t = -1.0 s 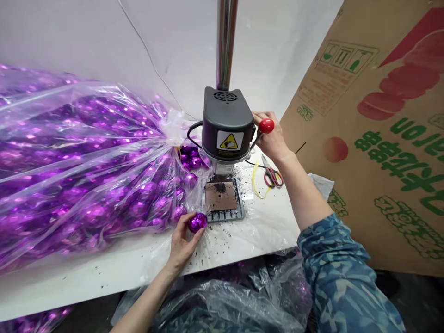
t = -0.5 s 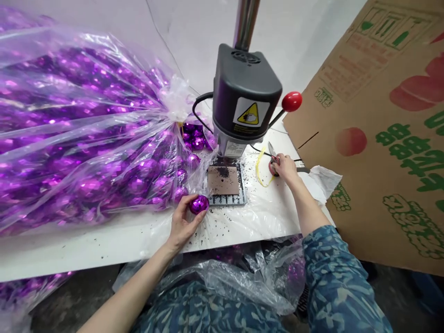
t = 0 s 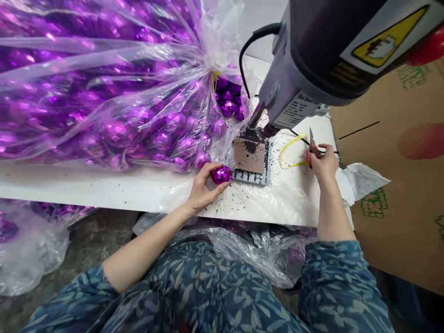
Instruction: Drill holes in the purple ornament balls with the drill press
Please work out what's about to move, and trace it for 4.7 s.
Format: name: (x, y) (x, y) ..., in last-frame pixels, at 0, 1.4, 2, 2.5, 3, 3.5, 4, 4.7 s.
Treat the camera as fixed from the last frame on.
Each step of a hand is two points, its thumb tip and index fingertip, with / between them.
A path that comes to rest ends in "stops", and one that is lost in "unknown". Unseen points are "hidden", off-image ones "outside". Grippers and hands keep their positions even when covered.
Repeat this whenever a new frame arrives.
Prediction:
shiny purple ornament ball: (221, 175) (220, 175) (242, 193) stops
red-handled scissors: hidden (271, 191) (263, 195) (262, 194) (258, 193) (261, 193) (258, 193) (255, 191)
left hand: (229, 183)/(224, 166) (228, 183)/(227, 167) (250, 148)/(253, 141) (253, 145)/(255, 146) (249, 143)/(254, 145) stops

